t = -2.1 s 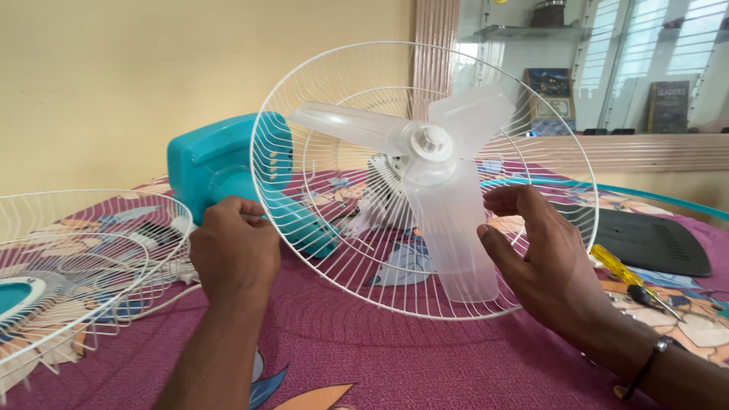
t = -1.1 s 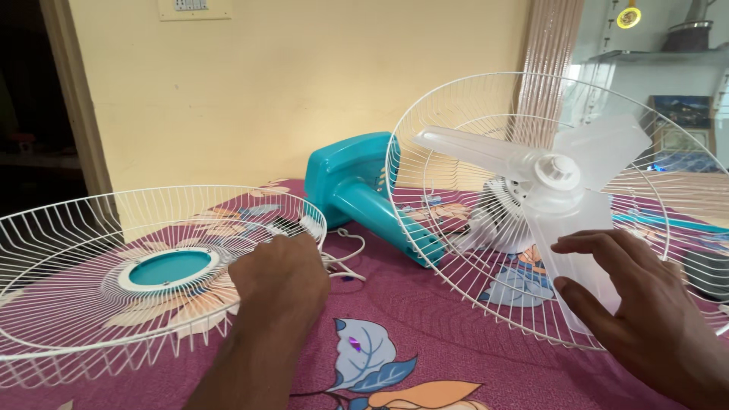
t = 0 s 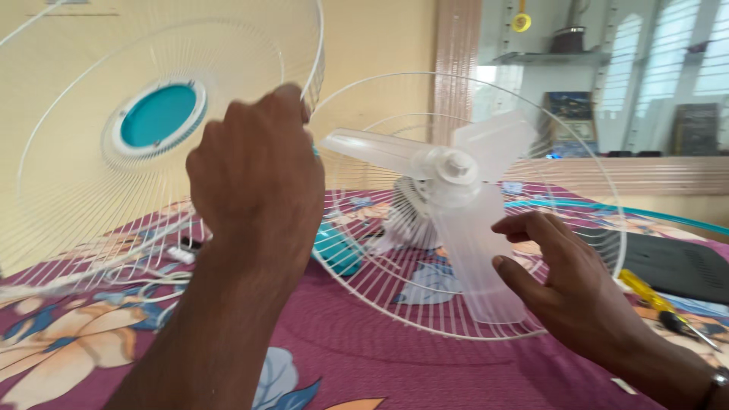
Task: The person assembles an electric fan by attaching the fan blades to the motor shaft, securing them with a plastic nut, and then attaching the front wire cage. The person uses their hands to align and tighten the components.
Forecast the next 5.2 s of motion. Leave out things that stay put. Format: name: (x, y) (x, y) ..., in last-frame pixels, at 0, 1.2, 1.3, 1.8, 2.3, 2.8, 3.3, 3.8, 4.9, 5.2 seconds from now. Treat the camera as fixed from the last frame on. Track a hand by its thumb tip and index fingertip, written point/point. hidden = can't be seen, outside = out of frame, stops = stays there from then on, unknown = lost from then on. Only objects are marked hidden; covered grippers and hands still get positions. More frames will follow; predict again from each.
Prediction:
white wire front fan grille with teal hub: (158, 116) (476, 95) (471, 95) (485, 96) (466, 79) (495, 43) (551, 26) (606, 36) outside (630, 28)
left hand: (289, 127)/(293, 117) (524, 272)/(531, 247) (563, 270)/(529, 240) (358, 163)/(301, 156) (323, 144)/(327, 140) (367, 83)/(353, 86) (432, 130)/(462, 148) (551, 150)/(626, 186) (492, 82)/(507, 128) (424, 77)/(415, 128)
right hand: (496, 260)/(502, 229) (598, 198)/(580, 190) (599, 203)/(589, 190) (598, 206)/(579, 198) (624, 178)/(674, 146) (525, 220)/(514, 175) (560, 192)/(556, 148) (606, 181)/(597, 153) (654, 191)/(635, 139) (689, 206)/(612, 188)

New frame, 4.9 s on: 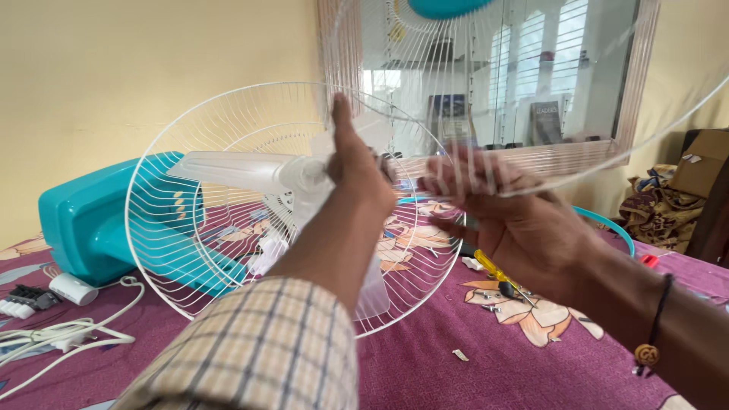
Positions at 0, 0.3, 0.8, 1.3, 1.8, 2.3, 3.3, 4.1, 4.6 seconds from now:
white wire front fan grille with teal hub: (456, 23) (414, 48) (343, 104) (311, 133) (295, 149) (328, 142) (299, 144) stops
teal plastic grille rim band: (583, 212) (583, 212) (583, 212) (583, 212) (583, 212) (583, 212) (583, 212) (583, 212) (491, 202)
left hand: (338, 93)/(367, 136) (263, 90)/(270, 142) (157, 147)/(162, 184) (135, 188)/(128, 218) (144, 217)/(107, 231) (182, 182)/(132, 193) (136, 199)/(100, 211) (511, 293)/(505, 261) (491, 297)/(465, 286)
right hand: (465, 189)/(457, 143) (482, 202)/(438, 189) (484, 155)/(474, 175) (460, 174)/(441, 193) (441, 172)/(436, 197) (448, 182)/(441, 195) (455, 205)/(448, 214) (580, 265)/(605, 270) (564, 247)/(598, 246)

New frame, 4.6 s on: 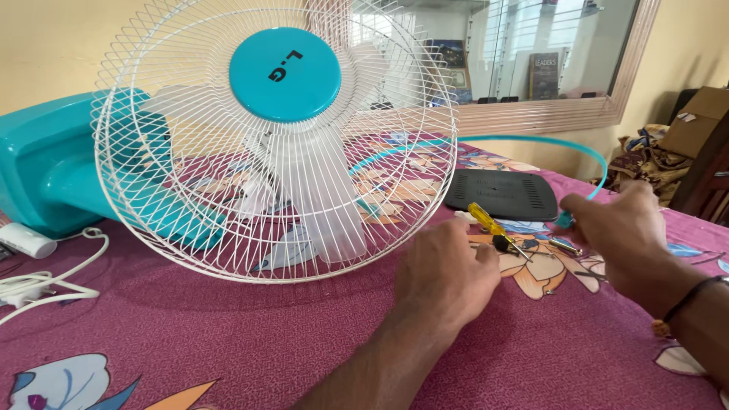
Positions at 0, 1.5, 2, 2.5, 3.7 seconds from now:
teal plastic grille rim band: (507, 138) (545, 128) (622, 83) (666, 61) outside
left hand: (489, 251)/(462, 241) (470, 227)/(456, 203) (481, 225)/(457, 192) (519, 211)/(467, 200) (25, 139)/(23, 133)
right hand: (568, 205)/(602, 206) (597, 220)/(592, 222) (638, 224)/(646, 220) (635, 230)/(635, 223) (549, 123)/(537, 130)

